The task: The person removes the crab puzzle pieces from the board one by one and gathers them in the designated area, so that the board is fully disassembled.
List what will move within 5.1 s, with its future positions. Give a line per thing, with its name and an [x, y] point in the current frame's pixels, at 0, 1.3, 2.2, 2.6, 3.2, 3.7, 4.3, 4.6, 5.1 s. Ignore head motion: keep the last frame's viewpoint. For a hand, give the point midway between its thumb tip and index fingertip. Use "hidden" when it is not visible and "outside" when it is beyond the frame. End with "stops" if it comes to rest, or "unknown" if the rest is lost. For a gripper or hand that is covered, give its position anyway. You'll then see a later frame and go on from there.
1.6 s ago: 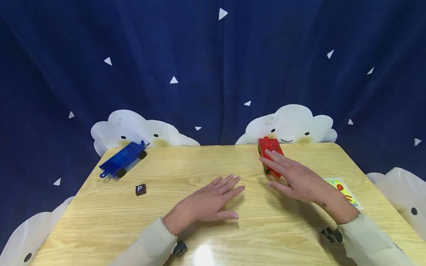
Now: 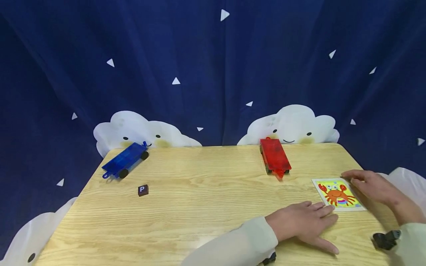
white crab puzzle board: [338, 194] [335, 197] [267, 212] [229, 209] [203, 205] stops
left hand: [340, 233] [331, 231] [252, 243] [214, 235] [188, 228] [187, 228] [193, 219] [205, 217] [214, 219]
right hand: [348, 178] [346, 183] [283, 196] [246, 192] [222, 189] [220, 190] [219, 187] [216, 184] [204, 183]

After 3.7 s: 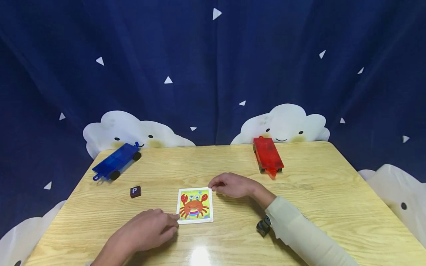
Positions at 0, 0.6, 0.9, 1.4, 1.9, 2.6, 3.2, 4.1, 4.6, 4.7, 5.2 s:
yellow puzzle piece with red claw: [185, 197] [185, 197] [185, 197] [185, 197] [185, 197] [185, 197] [185, 196] [188, 188] [219, 187] [224, 188] [231, 190]
left hand: [181, 229] [187, 219] [199, 217] [208, 219] stops
right hand: [214, 189] [213, 187] [210, 184] [198, 183] [193, 185] [192, 185] [188, 186] [192, 181] [221, 178] [225, 180] [233, 183]

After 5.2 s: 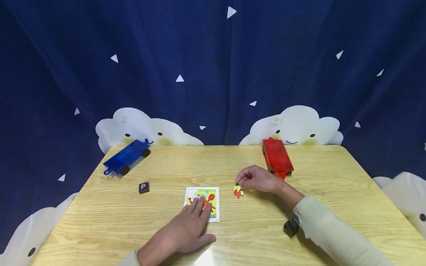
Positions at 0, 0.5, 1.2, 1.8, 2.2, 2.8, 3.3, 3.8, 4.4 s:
right hand: [241, 184] [243, 185] [214, 184] [208, 186] [208, 187] [207, 186] [203, 186] stops

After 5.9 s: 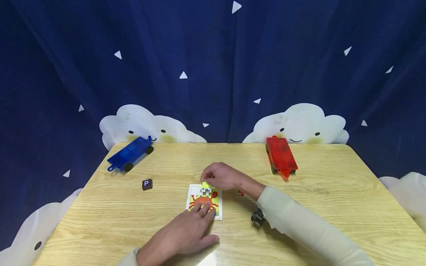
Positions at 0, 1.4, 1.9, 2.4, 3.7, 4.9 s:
yellow puzzle piece with crab eyes: [206, 189] [262, 191] [263, 191] [263, 192] hidden hidden
right hand: [207, 181] [261, 187] [262, 186] [246, 178] [214, 189] [213, 186]

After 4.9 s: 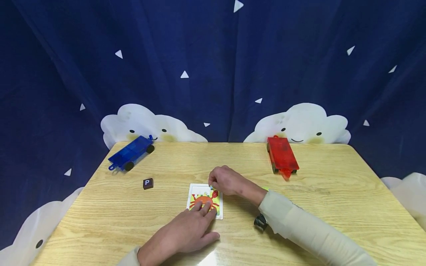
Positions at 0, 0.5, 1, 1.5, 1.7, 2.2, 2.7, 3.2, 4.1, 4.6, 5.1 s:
yellow puzzle piece with red claw and blue bubble: [215, 193] [215, 192] [215, 193] [215, 193] [216, 193] [215, 193] [214, 193] [213, 192] [259, 191] [284, 194] [283, 193]
right hand: [213, 186] [213, 185] [214, 185] [214, 185] [214, 186] [214, 186] [214, 185] [212, 183] [257, 184] [280, 189] [280, 188]

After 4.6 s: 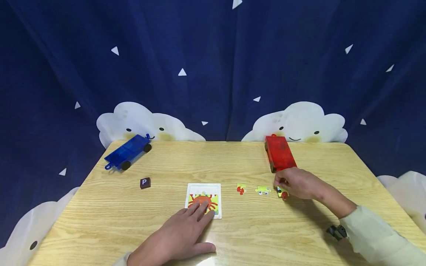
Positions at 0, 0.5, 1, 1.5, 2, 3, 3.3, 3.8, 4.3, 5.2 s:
orange and yellow puzzle piece with crab legs: [194, 199] [194, 199] [194, 199] [194, 199] [194, 199] [194, 199] [195, 199] [199, 195] [233, 194] [244, 206]
right hand: [279, 188] [278, 187] [277, 185] [243, 181] [204, 189] [196, 193] [197, 194] [202, 188] [234, 189] [245, 201]

